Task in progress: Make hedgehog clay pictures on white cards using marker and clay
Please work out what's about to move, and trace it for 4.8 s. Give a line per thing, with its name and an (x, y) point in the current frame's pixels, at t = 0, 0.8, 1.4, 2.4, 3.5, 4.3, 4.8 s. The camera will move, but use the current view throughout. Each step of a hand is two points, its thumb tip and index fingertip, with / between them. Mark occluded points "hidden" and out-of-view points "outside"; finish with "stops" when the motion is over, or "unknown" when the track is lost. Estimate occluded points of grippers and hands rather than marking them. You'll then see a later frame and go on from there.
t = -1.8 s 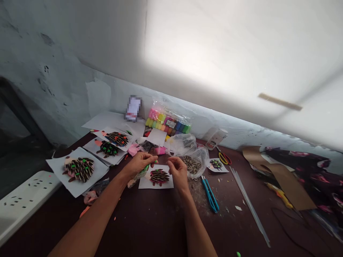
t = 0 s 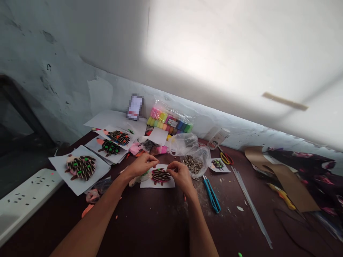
green clay in clear plastic wrapper: (146, 175) (145, 180) (145, 180) (144, 180) (159, 162) (158, 163) (156, 163)
left hand: (160, 162)/(159, 166) (160, 167)/(164, 165) (159, 167)/(163, 165) (160, 167)/(163, 165) (162, 162)/(161, 156) (160, 163)/(161, 157) (162, 164)/(160, 160)
right hand: (168, 170)/(166, 170) (167, 171)/(165, 171) (168, 171)/(165, 171) (170, 172)/(164, 170) (168, 161)/(166, 169) (163, 166)/(161, 166) (161, 166)/(158, 164)

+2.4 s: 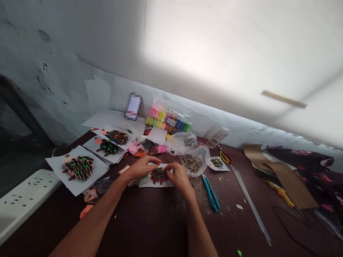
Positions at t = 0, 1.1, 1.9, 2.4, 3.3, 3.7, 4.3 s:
green clay in clear plastic wrapper: (143, 179) (158, 162) (156, 162) (155, 162) (155, 162) (153, 158) (147, 170)
left hand: (159, 166)/(162, 164) (160, 162)/(160, 155) (159, 163)/(160, 157) (161, 163)/(159, 159) (162, 164)/(161, 160) (159, 159)/(157, 155) (161, 161)/(158, 165)
right hand: (169, 171)/(163, 170) (167, 161)/(165, 168) (162, 165)/(160, 165) (160, 165)/(157, 163) (160, 167)/(158, 168) (163, 164)/(164, 167) (166, 159)/(163, 162)

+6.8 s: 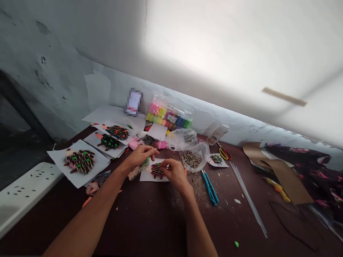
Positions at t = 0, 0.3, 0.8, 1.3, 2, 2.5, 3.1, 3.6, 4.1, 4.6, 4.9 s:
green clay in clear plastic wrapper: (145, 163) (145, 164) (145, 165) (145, 164) (146, 163) (155, 156) (157, 156) (159, 156) (158, 157) stops
left hand: (160, 149)/(158, 157) (160, 149)/(159, 157) (160, 151)/(157, 158) (160, 151)/(158, 158) (159, 147)/(158, 155) (159, 152)/(158, 150) (161, 153)/(159, 152) (162, 158)/(161, 153) stops
right hand: (163, 169)/(159, 169) (162, 169)/(158, 170) (159, 170)/(157, 171) (159, 169)/(157, 171) (161, 168)/(158, 168) (167, 157)/(166, 162) (166, 159)/(162, 161) (168, 158)/(166, 161) (165, 159)/(162, 158) (162, 161)/(159, 158) (162, 161)/(159, 159)

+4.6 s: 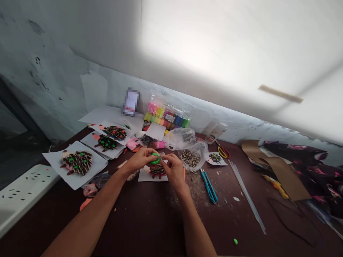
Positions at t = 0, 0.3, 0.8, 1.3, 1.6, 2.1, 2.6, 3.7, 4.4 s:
green clay in clear plastic wrapper: (155, 158) (156, 158) (155, 157) (155, 159) (154, 158) (155, 158) (155, 158) (153, 166) (152, 165)
left hand: (162, 158)/(159, 158) (162, 157)/(160, 156) (161, 157)/(159, 154) (162, 157)/(159, 155) (161, 158)/(159, 156) (161, 157)/(159, 154) (155, 162)/(160, 156) (164, 156)/(162, 161) (164, 156)/(160, 161)
right hand: (160, 161)/(157, 157) (160, 161)/(157, 158) (159, 161)/(157, 159) (160, 161)/(158, 164) (160, 163)/(157, 163) (160, 161)/(160, 163) (160, 162)/(159, 163) (161, 159)/(161, 158) (162, 158)/(163, 162)

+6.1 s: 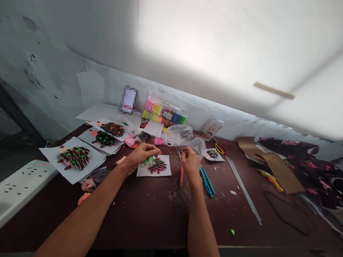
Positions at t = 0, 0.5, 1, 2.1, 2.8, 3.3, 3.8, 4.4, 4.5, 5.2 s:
right hand: (184, 153)/(180, 152) (168, 155)/(164, 154) (160, 155)/(160, 156) (164, 167)/(161, 166) (162, 167)/(159, 166) (163, 166)/(160, 166) (163, 166)/(159, 164) (163, 165)/(158, 164) (163, 165)/(158, 163) (164, 164)/(158, 161)

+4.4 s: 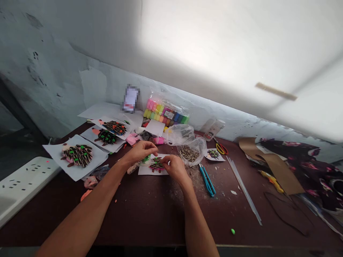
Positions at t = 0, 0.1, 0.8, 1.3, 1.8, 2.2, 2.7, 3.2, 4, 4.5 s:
green clay in clear plastic wrapper: (146, 158) (146, 158) (146, 159) (145, 158) (145, 157) (145, 157) (145, 157) (146, 157) (148, 167) (148, 167)
left hand: (160, 149)/(157, 153) (160, 150)/(158, 153) (160, 150)/(158, 153) (159, 148)/(157, 152) (159, 148)/(157, 152) (158, 149)/(157, 151) (158, 149)/(156, 151) (159, 149)/(157, 153) (164, 160)/(164, 159) (163, 160)/(163, 159)

